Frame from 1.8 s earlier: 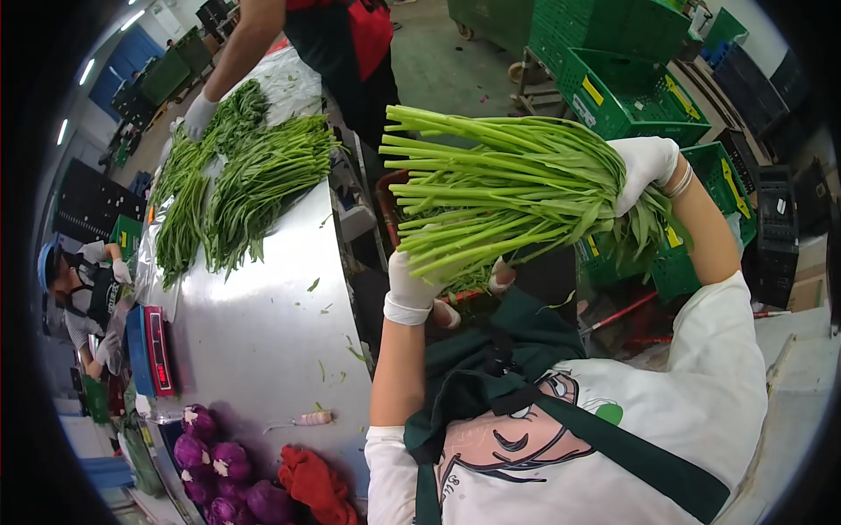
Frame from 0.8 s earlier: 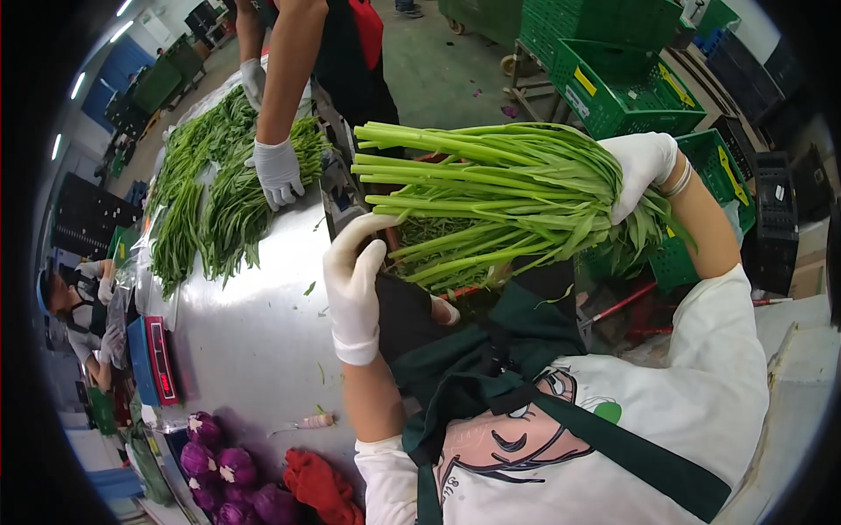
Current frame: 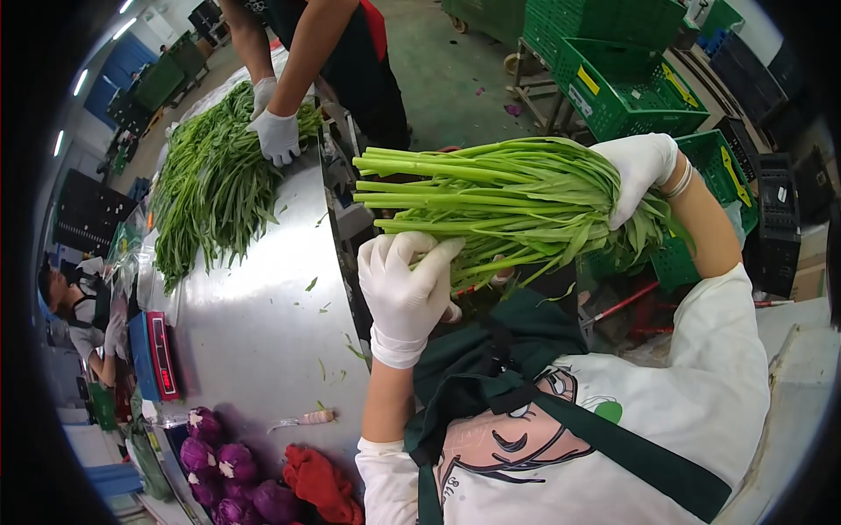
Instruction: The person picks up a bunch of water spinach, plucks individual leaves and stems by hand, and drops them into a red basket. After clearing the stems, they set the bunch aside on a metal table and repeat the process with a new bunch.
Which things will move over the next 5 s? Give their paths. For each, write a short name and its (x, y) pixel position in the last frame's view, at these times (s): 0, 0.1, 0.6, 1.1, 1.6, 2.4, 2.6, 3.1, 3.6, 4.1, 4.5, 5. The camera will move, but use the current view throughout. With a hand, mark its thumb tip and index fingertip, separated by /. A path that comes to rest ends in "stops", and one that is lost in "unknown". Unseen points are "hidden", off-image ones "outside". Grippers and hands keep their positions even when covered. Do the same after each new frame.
bunch of water spinach: (526, 203) (525, 202) (529, 198) (528, 196) (521, 201) (544, 180) (538, 192) (554, 179) (547, 225) (552, 191) (446, 85) (427, 75)
left hand: (439, 259)/(452, 244) (454, 257)/(459, 237) (477, 248)/(473, 228) (482, 245)/(476, 229) (448, 240)/(445, 237) (419, 229)/(446, 211) (451, 225)/(470, 217) (409, 214)/(415, 207) (453, 273)/(460, 267) (455, 250)/(416, 232) (408, 163)/(438, 162) (389, 46)/(397, 52)
right hand: (613, 233)/(556, 202) (613, 232)/(556, 201) (606, 227)/(554, 200) (609, 229)/(555, 195) (601, 232)/(564, 211) (636, 220)/(573, 173) (632, 226)/(568, 183) (630, 218)/(576, 178) (624, 265)/(577, 225) (596, 216)/(564, 192) (482, 100)/(459, 102) (513, 103)/(479, 115)

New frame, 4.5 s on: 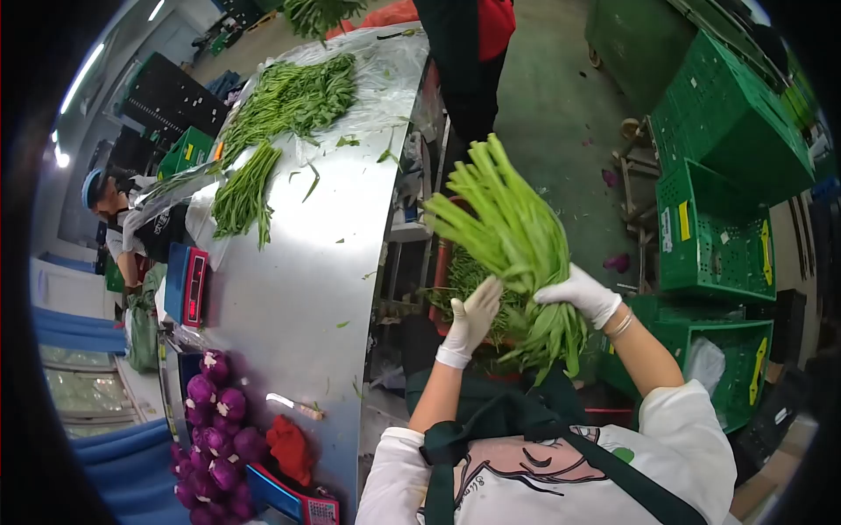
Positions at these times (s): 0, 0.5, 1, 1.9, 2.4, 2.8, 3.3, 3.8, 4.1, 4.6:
bunch of water spinach: (519, 249) (487, 287) (385, 313) (316, 352) (464, 175) (442, 197) (342, 193) (339, 178) (311, 186) (360, 186)
left hand: (452, 300)/(489, 281) (444, 302)/(477, 224) (345, 305)/(361, 265) (307, 312)/(322, 289) (282, 318)/(291, 313) (315, 297)/(330, 294) (378, 268)/(410, 245) (406, 264)/(416, 216) (386, 249)/(386, 217) (406, 271)/(413, 242)
right hand: (538, 297)/(524, 267) (548, 345)/(520, 323) (450, 258)/(412, 198) (346, 288)/(326, 281) (480, 252)/(489, 229) (477, 270)/(481, 256) (374, 284)/(372, 269) (374, 264)/(389, 224) (366, 290)/(377, 208) (344, 227)/(359, 197)

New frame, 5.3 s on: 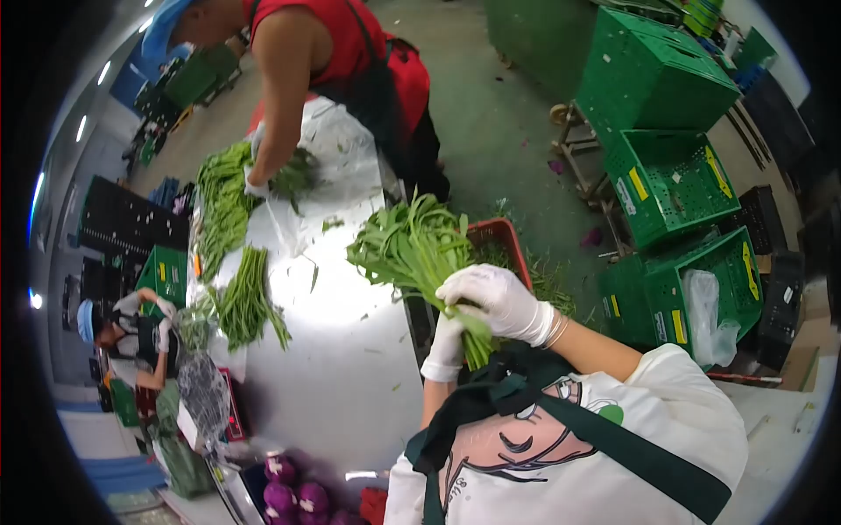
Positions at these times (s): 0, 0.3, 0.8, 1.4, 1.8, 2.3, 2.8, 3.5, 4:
bunch of water spinach: (427, 262) (422, 273) (389, 282) (364, 260) (393, 265) (395, 264) (412, 259) (413, 268) (418, 266)
left hand: (470, 310)/(468, 286) (474, 311)/(475, 287) (461, 314)/(454, 285) (444, 299)/(423, 281) (451, 311)/(441, 293) (454, 310)/(444, 291) (470, 316)/(460, 295) stops
right hand: (455, 312)/(450, 301) (455, 313)/(446, 303) (468, 342)/(448, 286) (452, 327)/(440, 295) (414, 296)/(418, 278) (436, 293)/(441, 290) (439, 279)/(436, 271) (456, 300)/(457, 292) (477, 277)/(470, 255)

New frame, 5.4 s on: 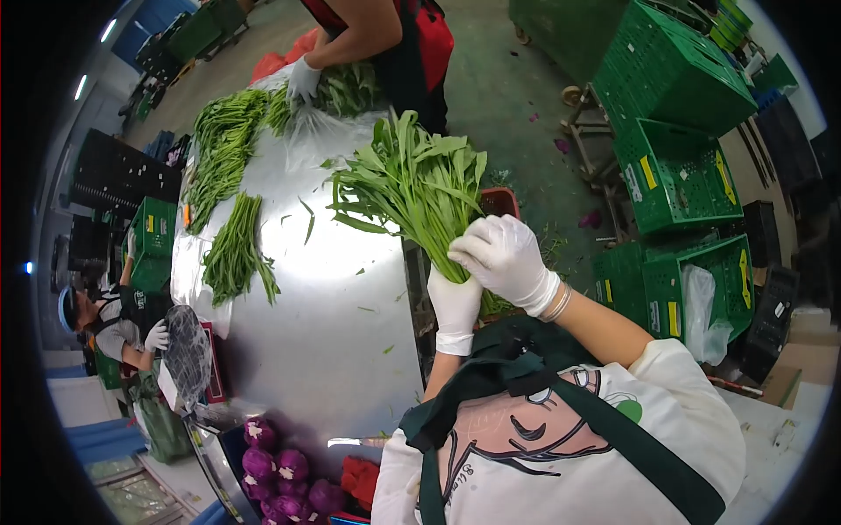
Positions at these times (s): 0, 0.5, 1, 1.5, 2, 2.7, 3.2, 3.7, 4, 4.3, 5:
bunch of water spinach: (427, 203) (414, 197) (422, 197) (515, 174) (532, 223) (493, 217) (446, 259) (480, 228) (482, 227) (482, 228) (499, 203)
left hand: (482, 259)/(460, 242) (495, 265)/(479, 248) (512, 268)/(495, 243) (512, 299)/(502, 274) (453, 319)/(454, 316) (442, 296)/(456, 295) (373, 269)/(402, 246) (397, 249)/(433, 224) (355, 239)/(404, 202) (347, 246)/(399, 203) (444, 267)/(467, 259)
right hand: (455, 260)/(462, 253) (483, 321)/(472, 235) (497, 297)/(488, 248) (529, 264)/(534, 248) (548, 263)/(552, 259) (530, 266)/(522, 249) (534, 323)/(510, 299) (590, 300)/(574, 303) (595, 307)/(581, 310) (597, 306)/(583, 309) (599, 287)/(580, 286)

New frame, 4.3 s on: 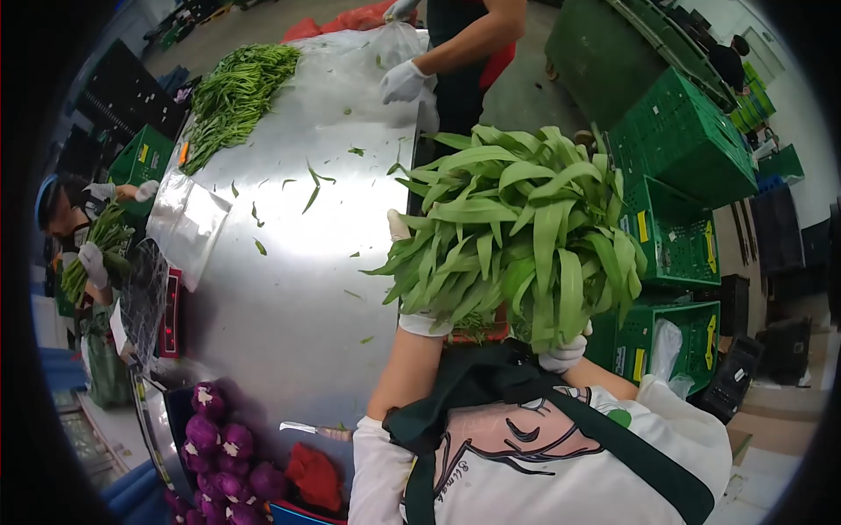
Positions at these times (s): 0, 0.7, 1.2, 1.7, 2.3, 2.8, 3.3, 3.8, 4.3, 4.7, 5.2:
bunch of water spinach: (519, 236) (529, 218) (520, 204) (565, 183) (561, 188) (567, 197) (598, 197) (530, 192) (515, 236) (512, 232) (512, 224)
left hand: (384, 219)/(450, 191) (446, 269)/(467, 266) (519, 278)/(523, 265) (502, 272)/(494, 251) (560, 272)/(550, 264) (552, 272)/(550, 270) (530, 297)/(515, 273) (569, 272)/(555, 257) (539, 282)/(541, 275) (532, 306)/(536, 297) (544, 297)/(539, 278)
right hand: (597, 331)/(585, 332) (602, 314)/(586, 310) (569, 296)/(546, 285) (559, 276)/(554, 260) (556, 274)/(551, 260) (565, 272)/(556, 264) (570, 264)/(569, 252) (543, 287)/(552, 260) (540, 332)/(546, 284) (550, 271)/(552, 254) (549, 279)/(554, 276)

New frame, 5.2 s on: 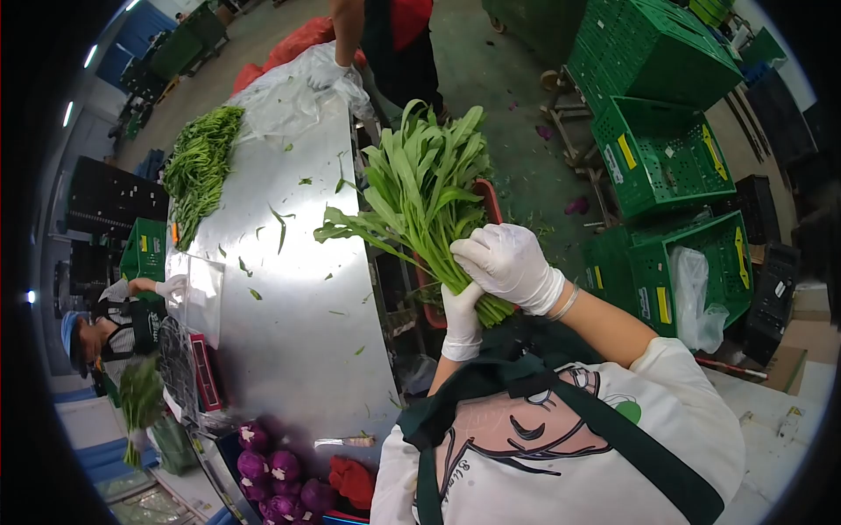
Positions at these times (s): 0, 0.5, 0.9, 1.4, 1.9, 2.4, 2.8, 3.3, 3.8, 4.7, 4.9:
bunch of water spinach: (423, 210) (410, 205) (414, 205) (412, 207) (400, 208) (385, 217) (397, 210) (407, 209) (417, 218) (447, 221) (437, 222)
left hand: (482, 276)/(475, 255) (455, 282)/(455, 270) (446, 297)/(456, 278) (450, 290)/(457, 265) (437, 286)/(446, 253) (446, 301)/(443, 272) (458, 302)/(456, 271) (447, 293)/(450, 266) (459, 282)/(456, 265) (483, 292)/(476, 274) (464, 287)/(465, 272)
right hand: (462, 260)/(466, 255) (535, 206)/(536, 198) (459, 250)/(450, 238) (469, 280)/(457, 269) (481, 253)/(472, 228) (445, 267)/(447, 261) (428, 202)/(429, 187) (469, 229)/(462, 215) (498, 213)/(489, 206) (532, 167)/(522, 174) (565, 152)/(553, 153)

